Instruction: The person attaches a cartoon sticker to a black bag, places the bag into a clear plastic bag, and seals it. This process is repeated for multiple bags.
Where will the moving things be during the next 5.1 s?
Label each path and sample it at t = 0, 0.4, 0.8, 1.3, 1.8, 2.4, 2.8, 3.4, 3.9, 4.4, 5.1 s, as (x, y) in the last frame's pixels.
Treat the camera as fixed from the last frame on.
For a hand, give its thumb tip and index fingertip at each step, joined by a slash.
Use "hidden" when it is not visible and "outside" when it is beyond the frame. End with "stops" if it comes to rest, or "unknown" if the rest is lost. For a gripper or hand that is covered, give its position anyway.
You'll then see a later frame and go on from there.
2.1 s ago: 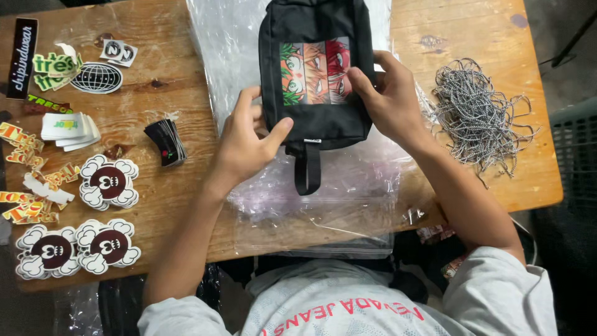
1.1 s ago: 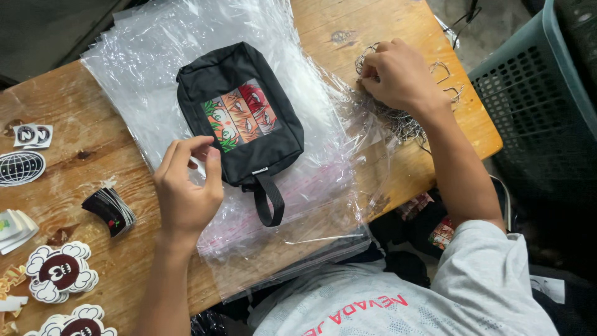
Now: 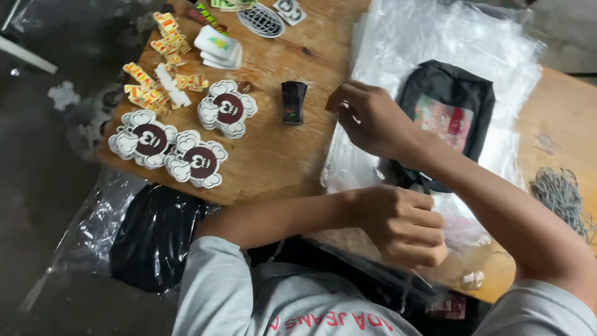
cartoon skull sticker tag: (228, 107) (228, 107) (224, 111) (474, 92) (444, 136) (447, 159) (452, 160) (452, 165) (462, 168) (460, 159) (467, 159)
left hand: (430, 262)/(436, 249) (395, 304)/(404, 292) (400, 304)/(407, 291) (434, 138)/(417, 123) (446, 139)/(452, 130) (457, 162)/(454, 162) (456, 164)/(455, 164) (457, 168)/(451, 169) (459, 174)/(456, 172) (455, 164)/(460, 162) (460, 164)/(459, 162)
right hand: (338, 105)/(328, 104) (232, 155)/(223, 116) (238, 128)/(223, 115) (522, 108)/(491, 107) (517, 150)/(517, 138) (466, 166)/(471, 167) (469, 166)/(474, 167) (464, 170)/(467, 170) (465, 171)/(471, 173) (471, 160)/(479, 161) (468, 165)/(476, 165)

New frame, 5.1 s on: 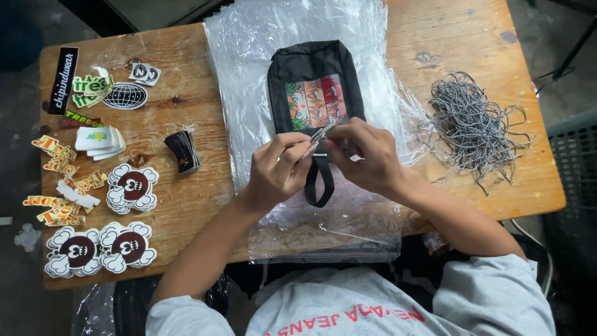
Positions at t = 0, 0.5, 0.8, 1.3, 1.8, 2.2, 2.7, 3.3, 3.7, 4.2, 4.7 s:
cartoon skull sticker tag: (321, 136) (312, 135) (307, 136) (305, 134) (308, 133) (327, 118) (343, 137) (327, 161) (318, 161) stops
black-and-white tag string: hidden hidden (338, 141) (335, 138) (332, 135) (326, 141) (319, 149) (311, 158) (315, 168) stops
left hand: (315, 144)/(310, 145) (310, 147)/(317, 143) (306, 145)/(313, 143) (305, 144)/(315, 143) (309, 146)/(316, 143) (305, 162)/(315, 137) (320, 161)/(307, 175) (305, 155)/(306, 168) (309, 148)/(315, 159) (309, 147)/(315, 158) (307, 146)/(306, 157)
right hand: (328, 139)/(329, 138) (330, 139)/(332, 141) (330, 143)/(342, 130) (336, 139)/(323, 140) (343, 128)/(341, 121) (351, 112)/(348, 113) (338, 171)/(340, 157) (333, 156)/(330, 151) (341, 159)/(331, 158) (350, 212)/(329, 183) (350, 193)/(336, 207)

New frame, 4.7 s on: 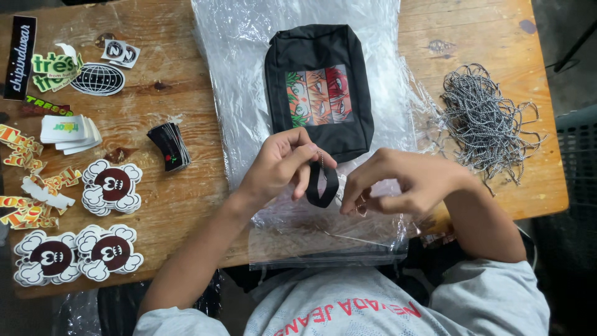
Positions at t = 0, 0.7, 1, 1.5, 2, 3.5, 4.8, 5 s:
black-and-white tag string: (323, 168) (330, 149) (329, 145) (328, 145) (327, 147) (334, 158) (325, 155) (323, 153)
left hand: (315, 145)/(314, 157) (323, 149)/(326, 145) (322, 148)/(327, 146) (324, 148)/(328, 146) (323, 148)/(329, 145) (329, 158)/(334, 155) (324, 153)/(325, 156) (321, 153)/(327, 156)
right hand: (365, 203)/(348, 217) (335, 151)/(330, 148) (331, 144)/(330, 136) (333, 145)/(327, 137) (331, 147)/(327, 145) (336, 154)/(336, 159) (330, 147)/(325, 148) (328, 150)/(324, 151)

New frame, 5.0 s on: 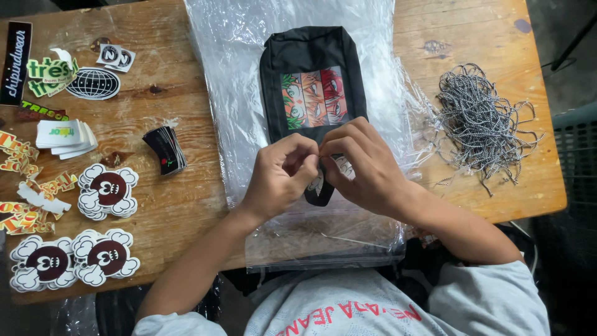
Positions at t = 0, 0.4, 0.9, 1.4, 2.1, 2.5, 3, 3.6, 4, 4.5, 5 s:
black pouch with anime print: (312, 94) (312, 94) (312, 94) (312, 94) (312, 94) (312, 94) (312, 94) (312, 97) (325, 105) (391, 120) (412, 188)
cartoon skull sticker tag: (336, 172) (336, 172) (336, 172) (336, 172) (330, 166) (353, 158) (315, 154) (313, 134) (320, 140) (400, 173) (432, 218)
black-and-white tag string: (319, 156) (322, 159) (322, 157) (323, 149) (318, 151) (319, 161) (316, 161) (314, 160) (325, 168) (409, 212) (443, 237)
left hand: (317, 156)/(323, 159) (319, 157)/(328, 161) (319, 155)/(323, 158) (310, 153)/(315, 158) (303, 149)/(304, 155) (298, 154)/(292, 166) (281, 127)/(279, 136) (279, 124)/(260, 110) (305, 127)/(272, 101) (382, 172)/(366, 147) (325, 231)/(328, 209)
right hand: (323, 152)/(319, 153) (327, 150)/(323, 151) (325, 152)/(324, 155) (337, 143)/(338, 144) (328, 174)/(333, 153) (348, 141)/(342, 138) (355, 139)/(321, 141) (344, 106)/(376, 108) (376, 115)/(383, 117) (441, 215)/(423, 167) (463, 224)/(451, 214)

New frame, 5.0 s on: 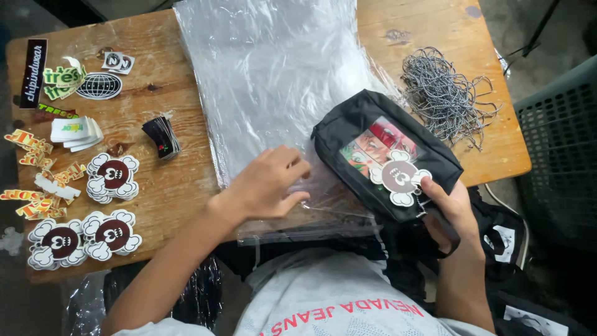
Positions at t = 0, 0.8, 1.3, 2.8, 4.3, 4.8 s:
black pouch with anime print: (384, 156) (396, 175) (398, 172) (367, 153) (319, 52) (313, 53)
cartoon skull sticker tag: (400, 177) (425, 199) (420, 194) (379, 175) (316, 65) (303, 74)
black-and-white tag string: (405, 187) (453, 220) (442, 220) hidden hidden hidden
clear plastic bag: (285, 105) (286, 103) (285, 101) (291, 98) (296, 78) (293, 94)
left hand: (305, 195)/(306, 175) (294, 168)/(292, 171) (308, 168)/(300, 168) (325, 143)/(320, 144) (325, 173)/(313, 143) (249, 179)/(248, 159)
right hand: (426, 179)/(419, 175) (477, 189)/(419, 183) (454, 202)/(437, 170) (416, 194)/(405, 174) (339, 88)/(341, 78) (317, 116)/(324, 104)

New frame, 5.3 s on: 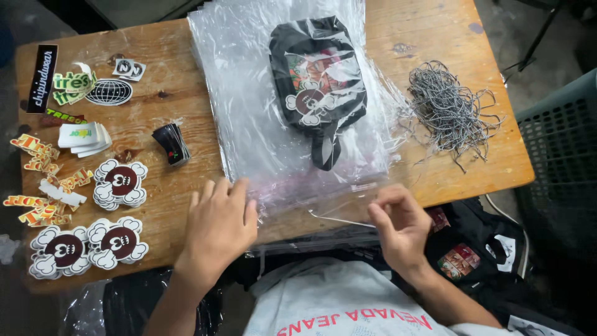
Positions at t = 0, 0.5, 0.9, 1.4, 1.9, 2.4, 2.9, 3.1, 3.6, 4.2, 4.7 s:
small black sticker with red motif: (170, 145) (170, 145) (170, 145) (170, 145) (161, 147) (303, 137) hidden hidden hidden hidden (317, 77)
left hand: (256, 204)/(246, 188) (310, 160)/(306, 107) (244, 152)/(238, 127) (146, 199)/(150, 190) (152, 211)/(163, 202) (305, 203)/(304, 173) (310, 139)/(312, 142) (330, 151)/(326, 156) (284, 172)/(295, 151) (249, 207)/(275, 177) (241, 197)/(273, 171)
right hand: (370, 203)/(375, 205) (304, 150)/(315, 96) (302, 137)/(300, 82) (176, 169)/(162, 158) (167, 167)/(169, 165) (318, 134)/(317, 135) (325, 183)/(320, 144) (289, 119)/(310, 86) (292, 168)/(315, 124) (406, 171)/(391, 155) (401, 152)/(373, 139)

